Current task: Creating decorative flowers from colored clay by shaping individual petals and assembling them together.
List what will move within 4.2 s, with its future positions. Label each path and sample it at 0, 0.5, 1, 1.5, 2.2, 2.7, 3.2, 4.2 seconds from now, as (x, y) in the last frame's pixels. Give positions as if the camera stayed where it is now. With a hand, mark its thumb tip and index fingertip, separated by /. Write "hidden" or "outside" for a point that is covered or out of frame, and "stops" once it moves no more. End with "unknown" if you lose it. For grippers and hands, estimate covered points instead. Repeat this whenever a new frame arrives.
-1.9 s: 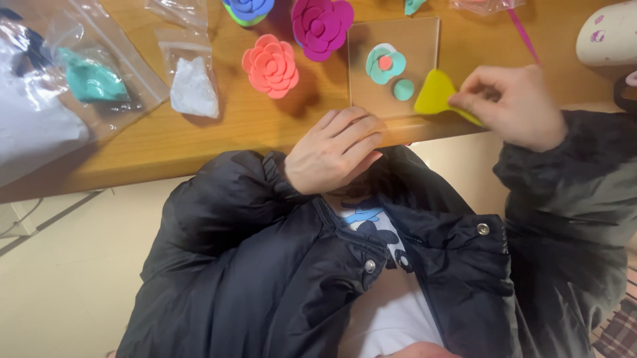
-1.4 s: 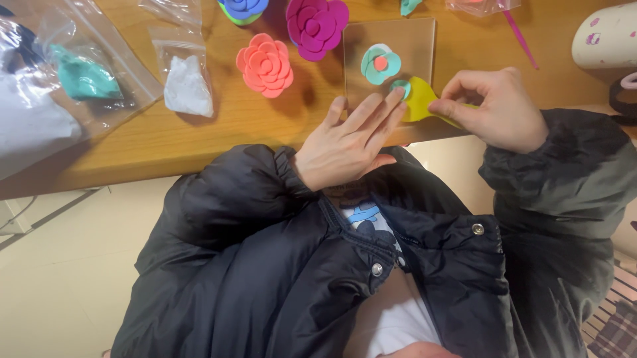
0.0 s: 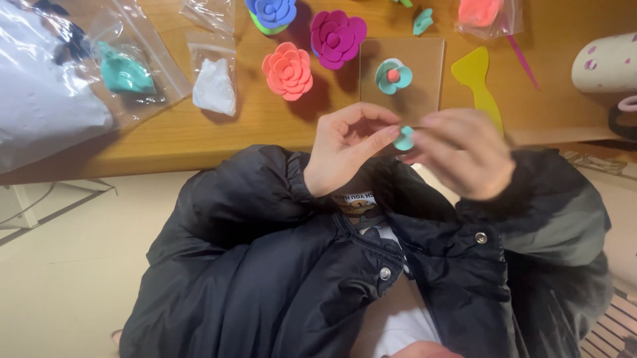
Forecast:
teal clay petal: (403, 138) (440, 56) (402, 48) (396, 52) (396, 48) (392, 50) stops
left hand: (388, 135)/(393, 122) (388, 108)/(376, 74) (387, 113)/(385, 69) (400, 121)/(386, 68) (397, 121)/(382, 68) stops
right hand: (417, 148)/(422, 130) (442, 62)/(452, 49) (414, 46)/(410, 37) (403, 52)/(406, 41) (408, 44)/(398, 31) (407, 45)/(405, 39) (406, 47)/(402, 38) (402, 50)/(397, 42)

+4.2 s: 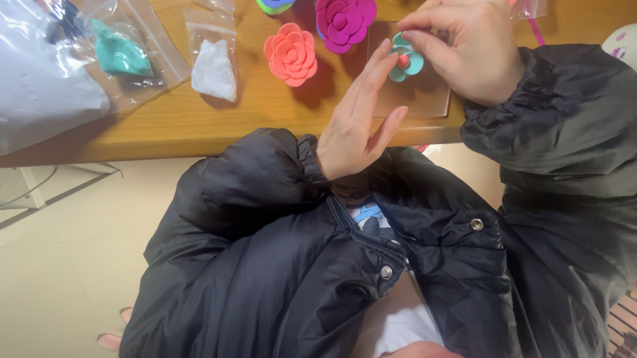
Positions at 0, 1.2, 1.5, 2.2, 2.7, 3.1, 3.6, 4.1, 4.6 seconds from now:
small teal clay lump: (439, 1) (439, 1) (439, 1) (439, 1) (439, 1) (439, 1) (434, 10) (441, 85) (400, 150)
left hand: (401, 109)/(392, 54) (402, 96)/(386, 44) (406, 98)/(387, 42) (399, 95)/(396, 50) (399, 95)/(402, 50) (400, 97)/(404, 50) (401, 128)/(415, 101) (402, 135)/(407, 93) (395, 154)/(404, 149)
right hand: (413, 35)/(408, 27) (416, 35)/(407, 22) (419, 48)/(414, 25) (414, 51)/(406, 22) (413, 48)/(404, 22) (415, 45)/(406, 20) (464, 17)/outside (473, 98)/(461, 85) (407, 149)/(409, 135)

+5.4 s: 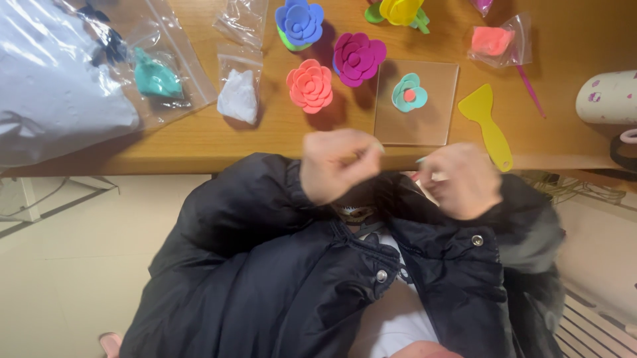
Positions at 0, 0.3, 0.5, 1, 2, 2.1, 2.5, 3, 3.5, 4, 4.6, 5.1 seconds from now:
small teal clay lump: (422, 160) (464, 69) (444, 48) (448, 43) stops
teal clay petal: (380, 148) (398, 162) (393, 170) (392, 161) hidden hidden hidden hidden hidden hidden hidden hidden
left hand: (375, 155)/(377, 149) (390, 171)/(393, 161) (388, 180)/(373, 179) (383, 163)/(388, 152) (397, 179)/(402, 175) (396, 179)/(404, 169) (394, 174)/(397, 170) (395, 172)/(400, 164) (394, 174)/(403, 163) (391, 179)/(402, 169) (392, 171)/(400, 164) (389, 180)/(392, 169)
right hand: (421, 171)/(426, 174) (471, 77)/(480, 63) (450, 49)/(457, 46) (432, 149)/(421, 131) (396, 178)/(401, 167) (402, 166)/(403, 157) (389, 178)/(401, 163) (403, 165)/(400, 155) (396, 165)/(404, 160) (391, 181)/(396, 166) (467, 142)/(495, 113) (473, 137)/(492, 128)

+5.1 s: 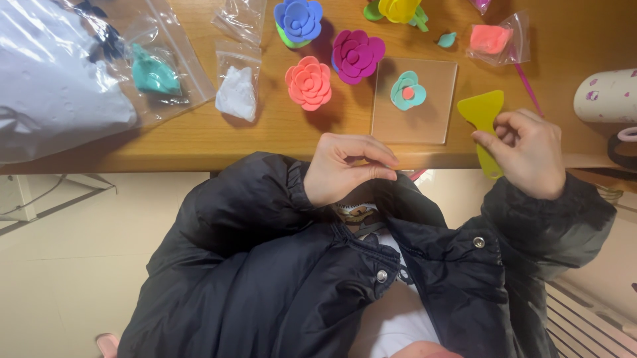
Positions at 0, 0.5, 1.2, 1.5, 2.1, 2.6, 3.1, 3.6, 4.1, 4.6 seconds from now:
yellow plastic spatula: (485, 129) (450, 145) (410, 172) (425, 156) (459, 108) (464, 118) (463, 122) (463, 114) stops
teal clay petal: hidden hidden hidden (420, 143) (445, 108) (419, 109) (428, 109) hidden hidden hidden
left hand: (388, 177)/(392, 166) (389, 163)/(396, 145) (389, 167)/(407, 147) (400, 179)/(409, 141) (394, 173)/(397, 141) (396, 177)/(402, 161) (395, 171)/(398, 156) (393, 167)/(396, 152) (389, 162)/(394, 149) (389, 162)/(394, 145)
right hand: (472, 135)/(492, 125) (449, 152)/(445, 138) (407, 162)/(393, 170) (420, 151)/(413, 157) (449, 117)/(461, 109) (478, 123)/(469, 94) (464, 143)/(452, 110) (467, 135)/(457, 104) (462, 128)/(447, 95) (459, 129)/(443, 96)

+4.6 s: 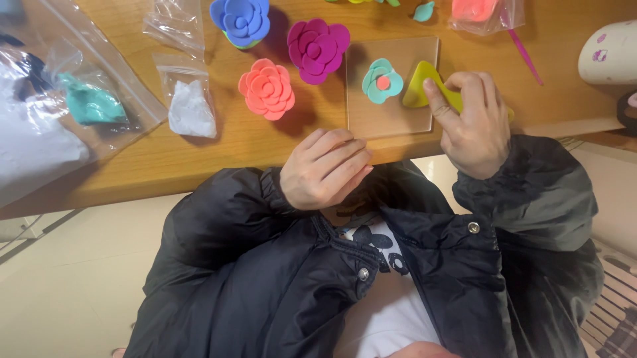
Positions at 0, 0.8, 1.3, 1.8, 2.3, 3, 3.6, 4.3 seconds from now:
yellow plastic spatula: (444, 94) (494, 95) (468, 104) (464, 93) (471, 110) (492, 129) stops
teal clay petal: hidden (420, 82) (420, 82) (420, 82) (420, 82) (418, 83) (415, 84) (417, 104)
left hand: (366, 166)/(367, 150) (365, 168)/(366, 157) (367, 171)/(373, 158) (366, 174)/(369, 161) stops
right hand: (444, 113)/(421, 81) (516, 81)/(503, 69) (470, 76)/(479, 70) (471, 72)/(479, 63) (475, 94)/(483, 83) (419, 99)/(417, 74) (418, 92)/(423, 78) (422, 102)/(427, 98)

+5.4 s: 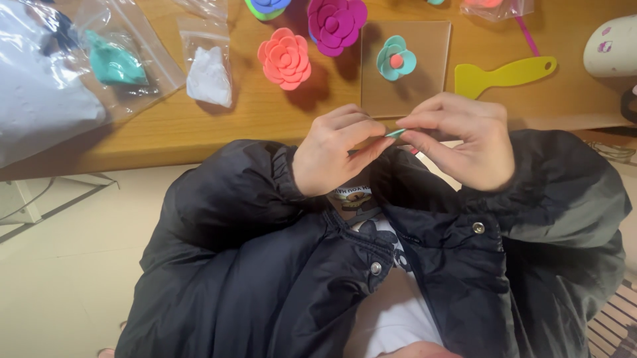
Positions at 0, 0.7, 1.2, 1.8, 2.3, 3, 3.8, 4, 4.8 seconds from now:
small teal clay lump: (436, 2) (436, 2) (436, 2) (436, 2) (436, 2) (436, 2) (436, 2) (436, 2) (392, 118)
teal clay petal: (395, 133) (413, 41) (407, 43) (406, 43) (403, 41) (403, 41) (410, 46) stops
left hand: (389, 143)/(384, 131) (388, 100)/(380, 37) (395, 105)/(385, 38) (391, 96)/(383, 37) (383, 81)/(397, 42) (393, 93)/(396, 48) (397, 97)/(403, 48) (388, 121)/(405, 100) (393, 131)/(404, 100)
right hand: (408, 136)/(407, 116) (428, 37)/(424, 32) (419, 45)/(414, 41) (406, 47)/(399, 37) (406, 47)/(400, 41) (405, 48)/(400, 40) (464, 5)/(458, 0) outside (403, 122)/(404, 113)

